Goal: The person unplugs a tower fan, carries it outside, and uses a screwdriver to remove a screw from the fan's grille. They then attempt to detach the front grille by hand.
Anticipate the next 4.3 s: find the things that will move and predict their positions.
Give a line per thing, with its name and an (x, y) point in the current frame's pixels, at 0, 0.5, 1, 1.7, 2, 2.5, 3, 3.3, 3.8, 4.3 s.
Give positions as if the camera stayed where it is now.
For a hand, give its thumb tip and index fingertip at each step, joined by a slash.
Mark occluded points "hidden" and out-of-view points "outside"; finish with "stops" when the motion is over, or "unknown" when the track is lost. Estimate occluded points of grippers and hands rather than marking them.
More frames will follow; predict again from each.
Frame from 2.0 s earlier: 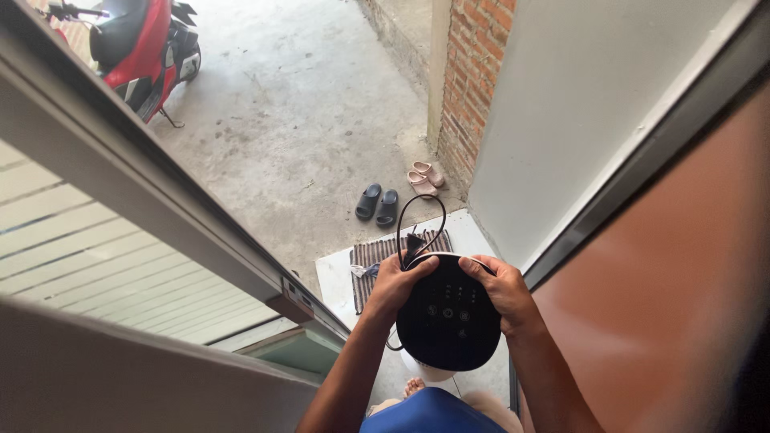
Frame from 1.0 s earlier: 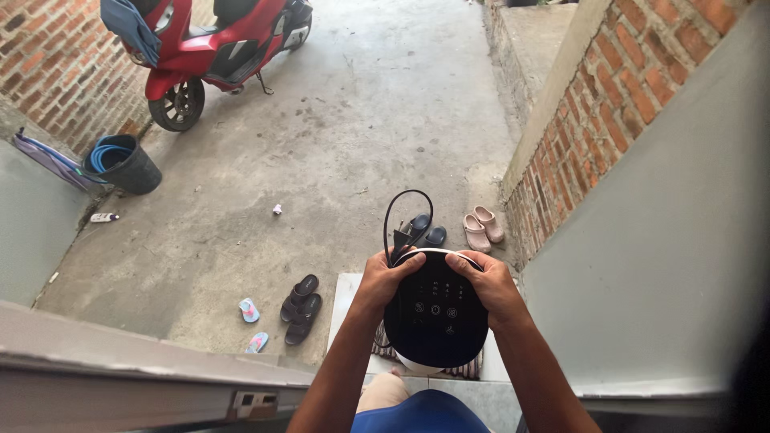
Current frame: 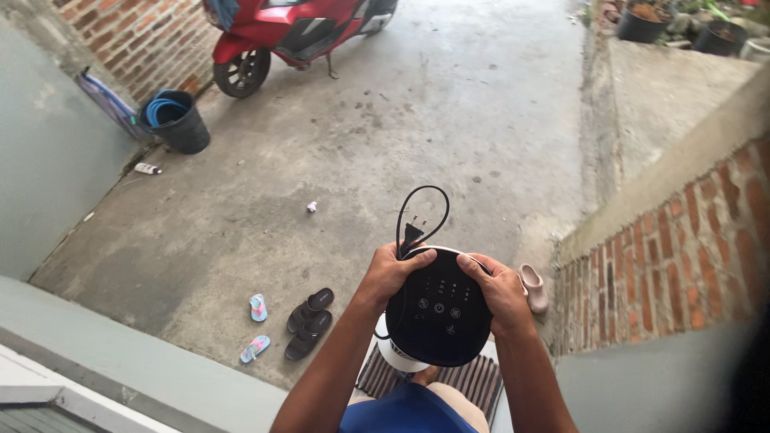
white tower fan with black top: (436, 310) (418, 250) (405, 208) (393, 165) (385, 154) (379, 151) (376, 159) stops
black power cord with plug: (415, 225) (396, 149) (378, 92) (364, 42) (364, 34) (370, 35) (368, 46) stops
left hand: (432, 254)/(429, 256) (411, 176)/(408, 180) (393, 122)/(392, 127) (377, 73)/(376, 78) (375, 64)/(374, 70) (377, 63)/(376, 70) (376, 73)/(374, 80) (376, 77)/(374, 83) (375, 77)/(373, 84) (380, 73)/(378, 81)
right hand: (465, 259)/(457, 261) (436, 176)/(429, 180) (413, 124)/(408, 130) (395, 75)/(392, 81) (390, 65)/(388, 71) (388, 64)/(389, 70) (385, 74)/(385, 80) stops

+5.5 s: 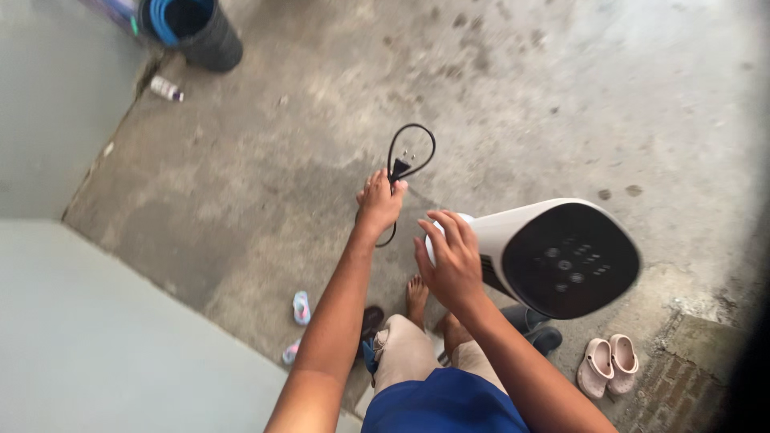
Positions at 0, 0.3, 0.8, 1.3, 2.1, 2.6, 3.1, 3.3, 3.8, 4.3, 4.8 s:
black power cord with plug: (403, 165) (377, 201) (367, 221) (354, 215) stops
left hand: (403, 182)/(387, 171) (370, 213)/(359, 207) (371, 228)/(358, 217) (382, 248)/(382, 242) (637, 184)/(629, 155) outside outside outside outside outside outside
right hand: (420, 244)/(424, 224) (375, 243)/(380, 230) (383, 246)/(387, 241) (383, 244)/(381, 242) (731, 233)/(707, 206) outside outside outside outside outside outside

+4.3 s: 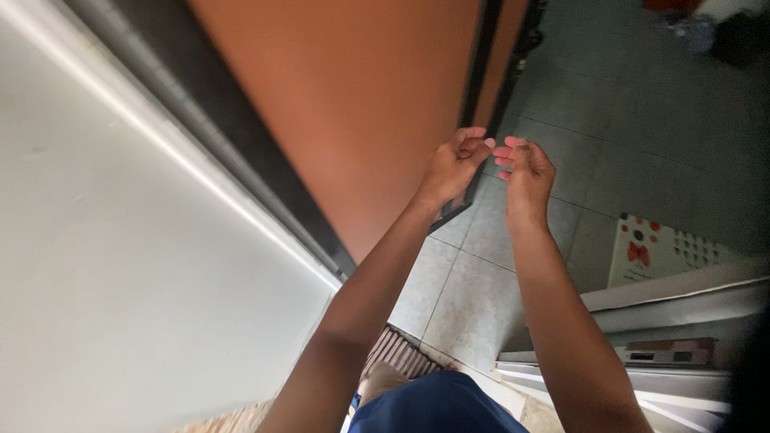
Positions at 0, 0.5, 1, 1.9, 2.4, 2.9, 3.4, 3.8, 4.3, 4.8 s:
brown door with black trim: (355, 114) (355, 114) outside outside (445, 83) (473, 132) (494, 148) (484, 146) (478, 146) (469, 134)
left hand: (490, 145)/(482, 132) (526, 74)/(512, 62) (535, 66)/(526, 51) (585, 154)/(594, 150) (600, 251)/(606, 250) (583, 315)/(590, 310) (574, 341)/(581, 339) (572, 349)/(580, 347) (573, 355)/(580, 353) (577, 350)/(585, 352)
right hand: (519, 144)/(505, 142) (526, 97)/(521, 93) (542, 76)/(536, 79) (593, 165)/(586, 163) (613, 250)/(593, 251) (599, 312)/(584, 320) (593, 342)/(580, 351) (590, 350)/(577, 359) (590, 355)/(578, 362) (598, 356)/(580, 353)

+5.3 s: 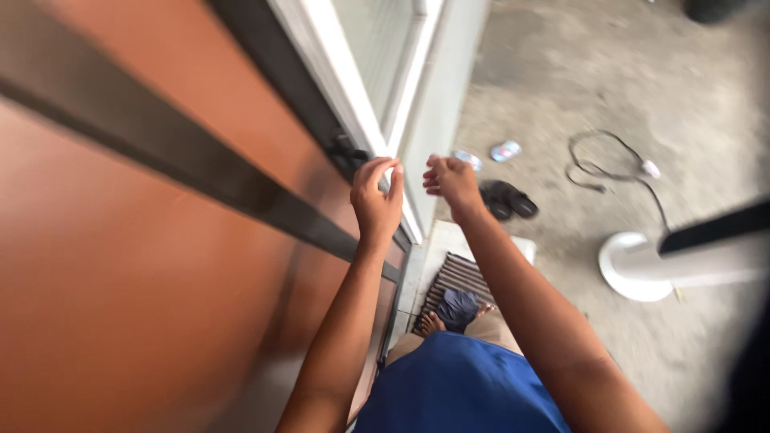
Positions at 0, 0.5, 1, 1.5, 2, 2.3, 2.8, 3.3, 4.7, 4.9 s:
left hand: (399, 169)/(395, 162) (636, 185)/(633, 174) outside outside outside outside outside outside outside outside
right hand: (433, 157)/(427, 167) (702, 194)/(673, 197) outside outside outside outside outside outside outside outside

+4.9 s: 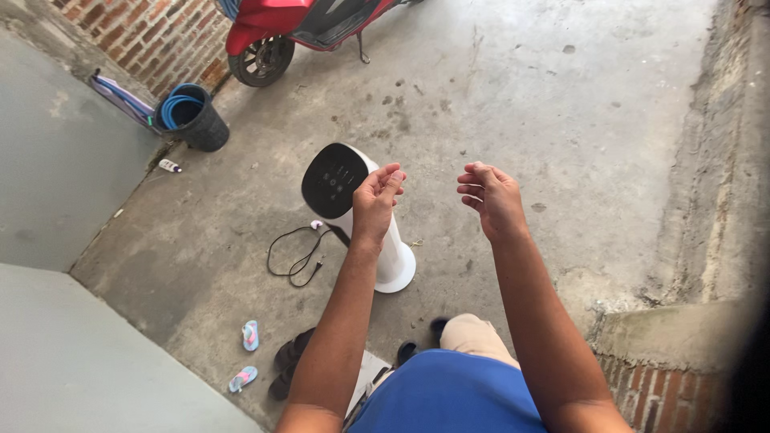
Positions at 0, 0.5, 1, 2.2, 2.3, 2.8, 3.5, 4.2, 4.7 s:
yellow and black screwdriver: hidden hidden hidden hidden hidden hidden hidden (552, 86) (559, 35)
left hand: (400, 173)/(400, 166) (500, 77)/(496, 75) (517, 33)/(511, 36) (393, 15)/(384, 25) (405, 9)/(396, 21) (493, 33)/(483, 42) (555, 79)/(547, 81) (553, 85)/(547, 85) (558, 54)/(550, 52)
right hand: (479, 166)/(469, 171) (589, 78)/(577, 84) (600, 7)/(589, 15) outside/(405, 10) (416, 3)/(412, 14) (483, 49)/(481, 58) (549, 110)/(553, 114) (563, 80)/(567, 91) (573, 26)/(580, 30)

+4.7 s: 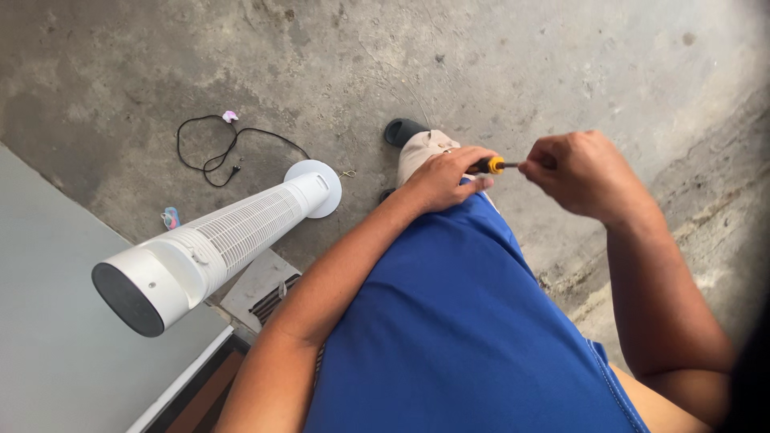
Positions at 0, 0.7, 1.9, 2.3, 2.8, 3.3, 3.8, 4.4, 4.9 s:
yellow and black screwdriver: (499, 165) (256, 154) (333, 248) (324, 250) (286, 322) (221, 314) (205, 253) (214, 240) (255, 217)
blue cloth: hidden hidden (378, 233) (336, 282) (295, 348) (259, 347) (274, 284) (242, 259) (260, 233)
left hand: (489, 183)/(491, 155) (275, 177)/(299, 167) (384, 237)/(379, 240) (337, 299)/(330, 286) (286, 380)/(290, 367) (243, 353)/(231, 361) (216, 291)/(244, 280) (191, 258)/(193, 241) (219, 239)/(215, 220)
right hand: (523, 168)/(536, 169) (244, 148)/(254, 163) (327, 255)/(339, 249) (320, 275)/(332, 263) (286, 341)/(288, 345) (229, 337)/(216, 324) (219, 258)/(190, 249) (237, 233)/(203, 243) (275, 205)/(246, 213)

